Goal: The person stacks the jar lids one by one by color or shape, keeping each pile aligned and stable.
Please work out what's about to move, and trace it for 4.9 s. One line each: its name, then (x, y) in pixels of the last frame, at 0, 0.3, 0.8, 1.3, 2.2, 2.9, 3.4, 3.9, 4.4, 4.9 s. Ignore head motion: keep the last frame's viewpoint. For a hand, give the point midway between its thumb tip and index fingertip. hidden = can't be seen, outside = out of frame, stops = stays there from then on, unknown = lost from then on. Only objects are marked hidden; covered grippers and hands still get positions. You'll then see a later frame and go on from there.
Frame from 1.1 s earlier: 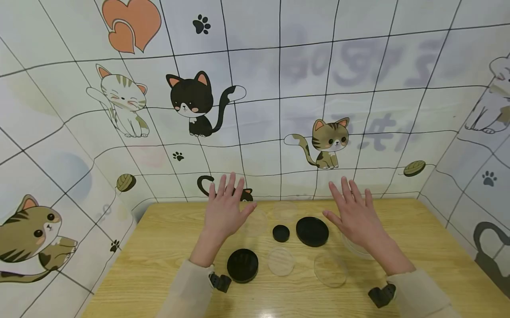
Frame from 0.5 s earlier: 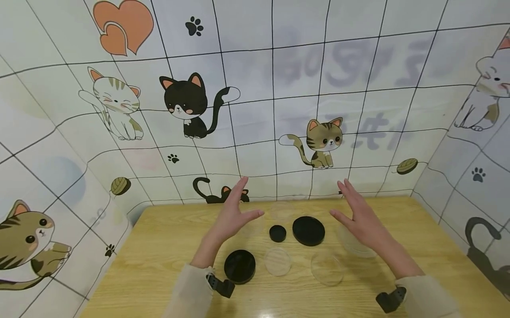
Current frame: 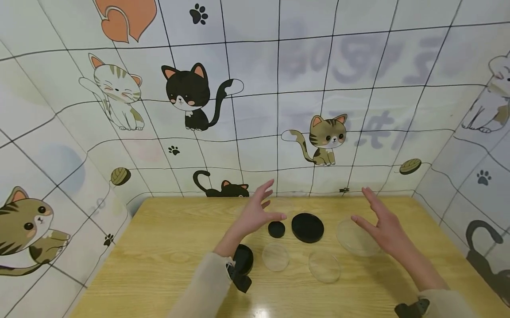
left hand: (283, 197) (301, 202) (326, 214) (342, 222) (347, 230) (352, 230) stops
right hand: (362, 202) (373, 210) (379, 225) (383, 235) (380, 241) stops

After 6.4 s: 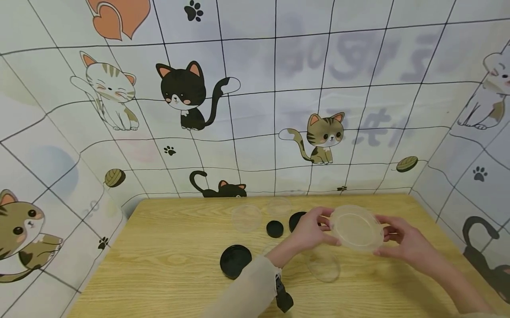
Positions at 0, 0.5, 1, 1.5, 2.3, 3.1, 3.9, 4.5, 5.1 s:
large clear plastic lid: (356, 229) (334, 227) (312, 243) (288, 267) (264, 297) stops
left hand: (341, 227) (319, 228) (298, 246) (272, 270) (250, 300) (249, 303) (237, 274) (232, 215) (235, 209)
right hand: (377, 232) (355, 233) (333, 249) (308, 270) (285, 297) (285, 297) (285, 273) (267, 214) (258, 213)

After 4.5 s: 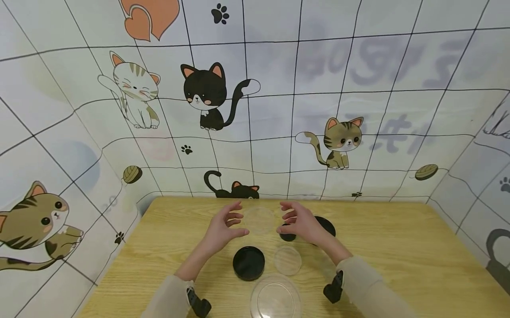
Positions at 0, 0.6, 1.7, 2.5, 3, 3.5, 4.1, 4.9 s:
medium clear plastic lid: (259, 219) (259, 219) (252, 220) (252, 221) (257, 221) (262, 236) (268, 267) (271, 298)
left hand: (247, 216) (249, 211) (243, 220) (246, 221) (249, 222) (254, 238) (257, 269) (259, 300)
right hand: (281, 217) (272, 215) (266, 221) (266, 222) (271, 223) (277, 237) (285, 269) (285, 299)

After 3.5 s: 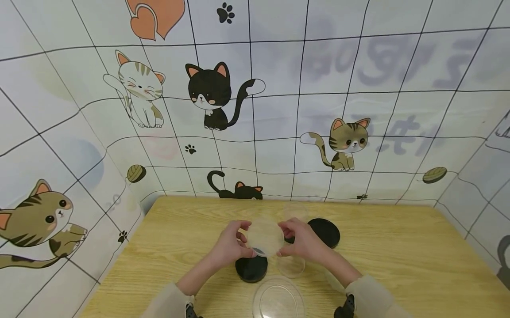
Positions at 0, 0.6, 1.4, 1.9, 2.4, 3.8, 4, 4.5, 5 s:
medium clear plastic lid: (265, 238) (271, 269) (273, 301) (275, 300) (275, 304) stops
left hand: (257, 239) (260, 271) (262, 303) (264, 304) (265, 304) (274, 246) (281, 227) (282, 206) (284, 205)
right hand: (280, 239) (288, 272) (289, 302) (291, 303) (292, 304) (316, 235) (323, 211) (317, 206) (311, 207)

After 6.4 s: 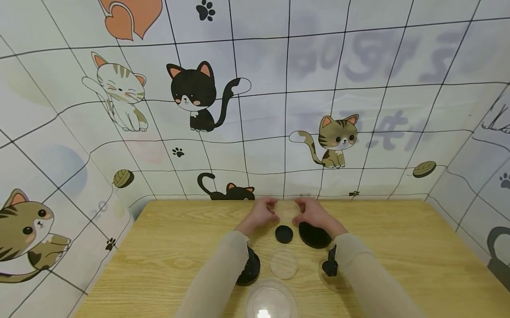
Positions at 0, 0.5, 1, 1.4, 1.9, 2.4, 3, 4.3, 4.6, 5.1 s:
small frosted plastic lid: (287, 210) (284, 209) (279, 209) (280, 217) (278, 240) (275, 268) (269, 303) (263, 309) stops
left hand: (282, 211) (279, 207) (274, 205) (275, 215) (272, 238) (267, 268) (262, 302) (258, 308) stops
right hand: (297, 212) (294, 209) (290, 207) (292, 218) (292, 240) (288, 270) (283, 302) (277, 308) (276, 308) (279, 301)

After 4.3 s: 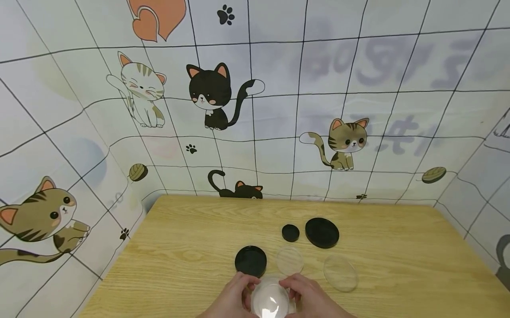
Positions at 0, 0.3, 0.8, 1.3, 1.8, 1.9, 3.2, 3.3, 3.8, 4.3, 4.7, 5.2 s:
clear rimmed plastic lid: (341, 274) (341, 274) (341, 274) (341, 274) (341, 274) (341, 274) (341, 274) (341, 274) (345, 273) (344, 274) (343, 273) (328, 271)
left hand: (265, 302) (265, 302) (265, 301) (279, 285) (322, 280) (325, 278) (332, 268) (333, 269) (335, 273) (335, 273) (335, 271) (320, 270)
right hand: (283, 303) (282, 303) (285, 297) (298, 281) (328, 266) (333, 265) (358, 275) (358, 275) (356, 277) (354, 278) (353, 277) (340, 274)

